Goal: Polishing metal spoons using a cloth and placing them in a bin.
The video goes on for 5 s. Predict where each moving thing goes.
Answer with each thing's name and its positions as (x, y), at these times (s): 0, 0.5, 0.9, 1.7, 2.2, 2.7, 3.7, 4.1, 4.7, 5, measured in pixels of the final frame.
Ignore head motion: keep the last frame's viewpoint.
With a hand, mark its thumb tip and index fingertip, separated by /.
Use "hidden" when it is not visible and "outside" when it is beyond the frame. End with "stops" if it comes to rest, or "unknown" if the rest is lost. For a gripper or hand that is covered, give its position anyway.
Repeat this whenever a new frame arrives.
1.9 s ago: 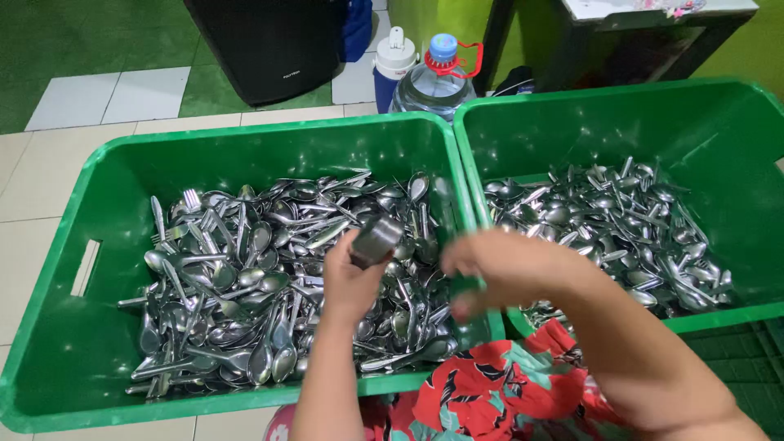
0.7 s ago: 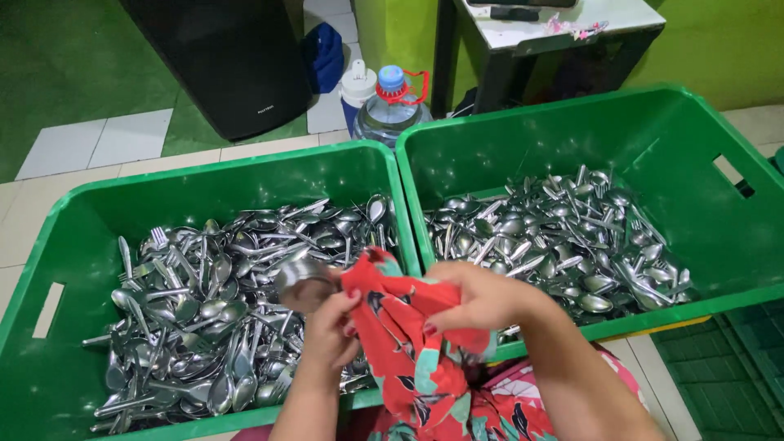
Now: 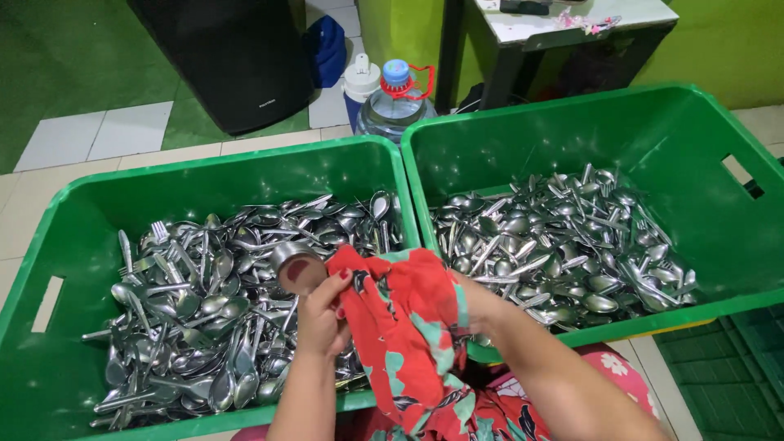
red floral cloth: (402, 337) (446, 335) (428, 321) (431, 341) (443, 330) (468, 314) (450, 339) (445, 336) (450, 338) (447, 344)
stack of metal spoons: (301, 272) (327, 276) (331, 264) (398, 281) (412, 275) (386, 274) (388, 279) (381, 273) stops
left hand: (356, 274)/(348, 278) (373, 283)/(366, 285) (355, 291)/(353, 286) (418, 316)/(415, 314) (427, 329)/(428, 309) (401, 297)/(409, 307) (417, 302)/(413, 311) (415, 301)/(403, 303) (416, 302)/(405, 305) (410, 297)/(400, 304)
right hand: (466, 234)/(437, 240) (453, 243)/(425, 239) (458, 263)/(438, 246) (395, 299)/(391, 235) (426, 293)/(417, 230) (417, 249)/(418, 238) (441, 262)/(435, 237) (436, 258)/(430, 237) (458, 247)/(455, 244) (453, 250)/(446, 242)

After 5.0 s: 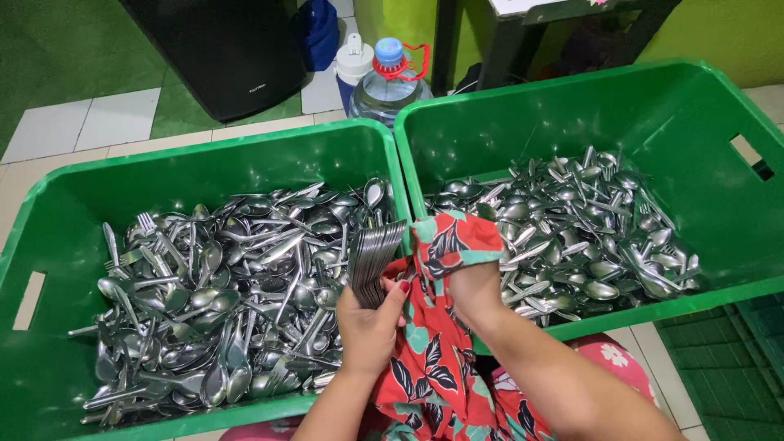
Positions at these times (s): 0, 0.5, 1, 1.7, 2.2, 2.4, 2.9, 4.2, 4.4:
stack of metal spoons: (372, 261) (371, 266) (371, 258) (377, 252) (387, 258) (391, 258) (383, 258) (360, 262) (359, 262)
metal spoon: (430, 232) (429, 233) (466, 214) (476, 206) hidden hidden hidden hidden hidden
metal spoon: hidden hidden hidden hidden hidden hidden (435, 212) (406, 266) (406, 259)
left hand: (401, 283)/(391, 291) (390, 287)/(387, 284) (403, 288)/(388, 293) (385, 296)/(379, 289) (399, 290)/(408, 295) (405, 289)/(402, 300) (407, 287)/(397, 289) (391, 286)/(382, 293) (392, 282)/(382, 293)
right hand: (444, 235)/(438, 226) (429, 252)/(422, 247) (446, 240)/(445, 227) (421, 255)/(431, 226) (418, 257)/(432, 214) (416, 248)/(432, 200) (403, 231)/(407, 200) (432, 226)/(432, 224) (413, 234)/(414, 241)

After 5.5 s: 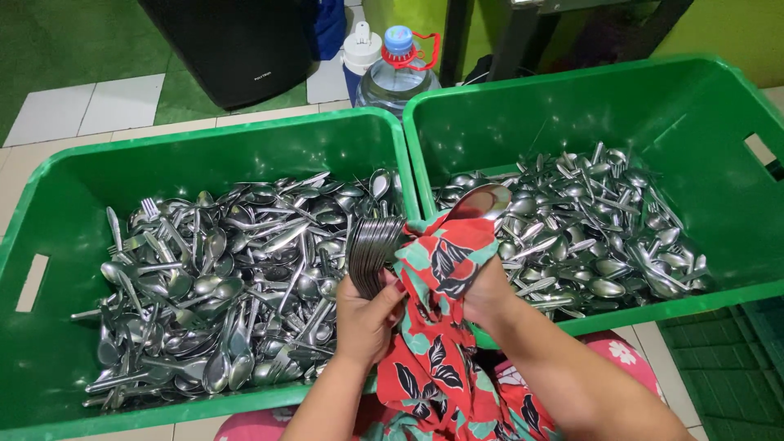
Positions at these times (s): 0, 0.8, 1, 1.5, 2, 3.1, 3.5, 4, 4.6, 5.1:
red floral cloth: (437, 325) (435, 326) (441, 318) (442, 310) (447, 309) (445, 312) (439, 323) (433, 330) (431, 330) (443, 310)
stack of metal spoons: (371, 255) (368, 249) (370, 242) (400, 257) (388, 247) (371, 250) (395, 256) (369, 250) (365, 248) (360, 239)
metal spoon: (472, 208) (494, 193) hidden hidden hidden hidden hidden hidden hidden hidden
metal spoon: hidden hidden hidden hidden (418, 261) (415, 260) (456, 199) (443, 209) (455, 201) (524, 206)
left hand: (401, 284)/(393, 287) (389, 285)/(393, 277) (388, 274)/(401, 265) (416, 285)/(415, 289) (419, 275)/(409, 279) (404, 279)/(393, 279) (422, 288)/(404, 288) (402, 273)/(388, 277) (397, 277)/(383, 272) (384, 266)/(389, 253)
right hand: (424, 247)/(428, 229) (408, 272)/(417, 230) (404, 265)/(413, 217) (395, 274)/(405, 207) (423, 234)/(422, 203) (440, 203)/(438, 199) (419, 229)/(416, 232) (426, 232)/(412, 235) (441, 224)/(426, 224) (485, 200)/(468, 211)

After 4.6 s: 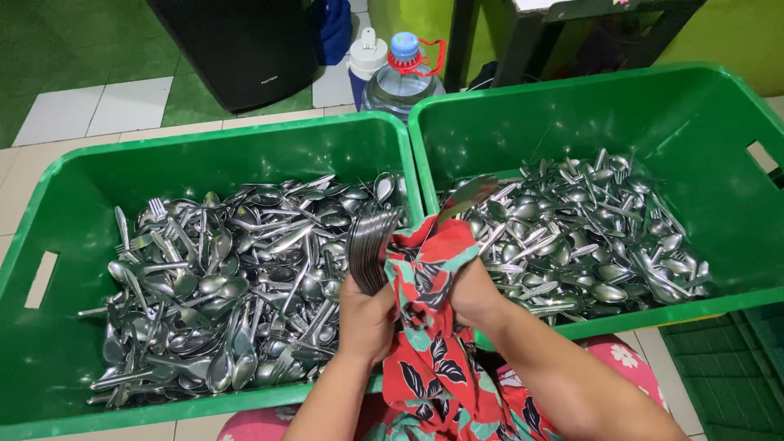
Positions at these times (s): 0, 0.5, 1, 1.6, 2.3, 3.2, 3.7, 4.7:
red floral cloth: (435, 331) (448, 311) (435, 307) (439, 318) (437, 310) (427, 341) (435, 329) (444, 311)
stack of metal spoons: (370, 249) (365, 240) (378, 249) (378, 257) (370, 254) (350, 258) (361, 254) (382, 246)
metal spoon: (461, 203) (529, 209) hidden hidden hidden hidden hidden hidden
metal spoon: hidden hidden (426, 212) (430, 209) (435, 206) (414, 215) (446, 197) hidden
left hand: (402, 278)/(388, 273) (389, 267)/(394, 254) (406, 272)/(399, 273) (404, 279)/(401, 289) (397, 277)/(394, 286) (382, 275)/(385, 272) (389, 278)/(384, 284) (398, 272)/(409, 277)
right hand: (446, 226)/(431, 225) (490, 202)/(473, 213) (394, 234)/(398, 192) (392, 224)/(396, 213) (420, 223)/(420, 206) (396, 257)/(404, 239) (416, 238)/(426, 225) (427, 219)/(417, 181)

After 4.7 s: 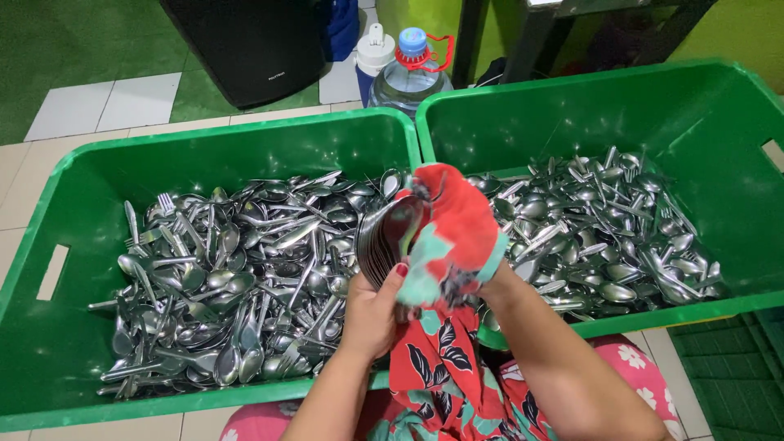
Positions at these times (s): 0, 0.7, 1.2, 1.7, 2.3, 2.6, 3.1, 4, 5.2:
red floral cloth: (447, 306) (446, 317) (438, 313) (450, 309) (436, 332) (438, 322) (435, 320) (438, 314) (444, 310)
stack of metal spoons: (386, 241) (393, 256) (371, 251) (374, 249) (371, 252) (374, 246) (364, 240) (381, 251) (370, 247)
metal spoon: hidden hidden (441, 197) (414, 258) (424, 193) (449, 189) (452, 176) hidden hidden
left hand: (401, 267)/(413, 273) (419, 278)/(412, 289) (402, 274)/(400, 284) (403, 271)/(403, 278) (405, 273)/(398, 273) (396, 266)/(394, 271) (385, 263)/(383, 263) (414, 272)/(410, 282) (400, 274)/(395, 278)
right hand: (431, 214)/(423, 177) (437, 208)/(433, 189) (426, 203)/(406, 194) (440, 184)/(432, 187) (397, 241)/(393, 227) (399, 243)/(396, 222) (384, 248)/(389, 231) (414, 237)/(420, 197) (418, 207)/(424, 197)

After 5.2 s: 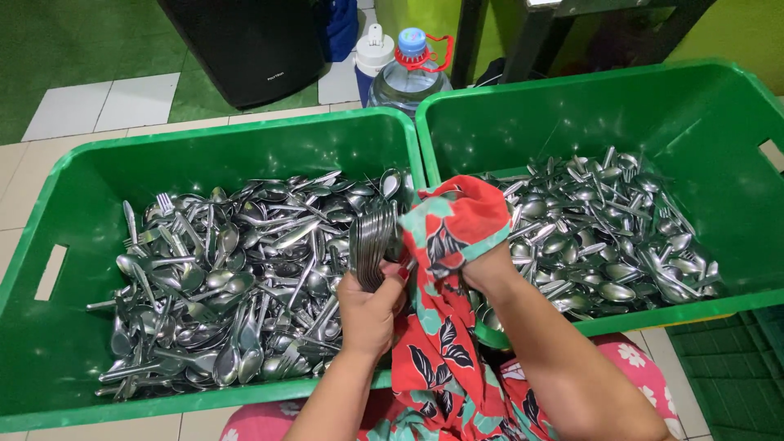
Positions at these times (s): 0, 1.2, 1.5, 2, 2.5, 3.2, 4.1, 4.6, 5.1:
red floral cloth: (447, 309) (432, 331) (438, 321) (434, 325) (450, 314) (451, 308) (446, 312) (452, 308) (448, 315)
stack of metal spoons: (372, 245) (359, 246) (361, 249) (358, 246) (367, 243) (388, 247) (389, 245) (386, 243) (399, 243)
metal spoon: (441, 198) (433, 205) (457, 189) (454, 192) hidden hidden hidden hidden hidden
left hand: (403, 273)/(397, 277) (386, 258)/(390, 257) (394, 264)/(391, 272) (401, 260)/(390, 269) (388, 261)/(407, 242) (418, 278)/(417, 267) (415, 272)/(414, 275) (413, 273)/(412, 277) (425, 275)/(417, 276)
right hand: (421, 205)/(427, 196) (398, 232)/(401, 238) (425, 229)/(419, 222) (400, 250)/(393, 236) (485, 201)/(447, 198) (474, 189)/(441, 184) (433, 210)/(437, 190) (447, 200)/(447, 209) (424, 197)/(422, 210)

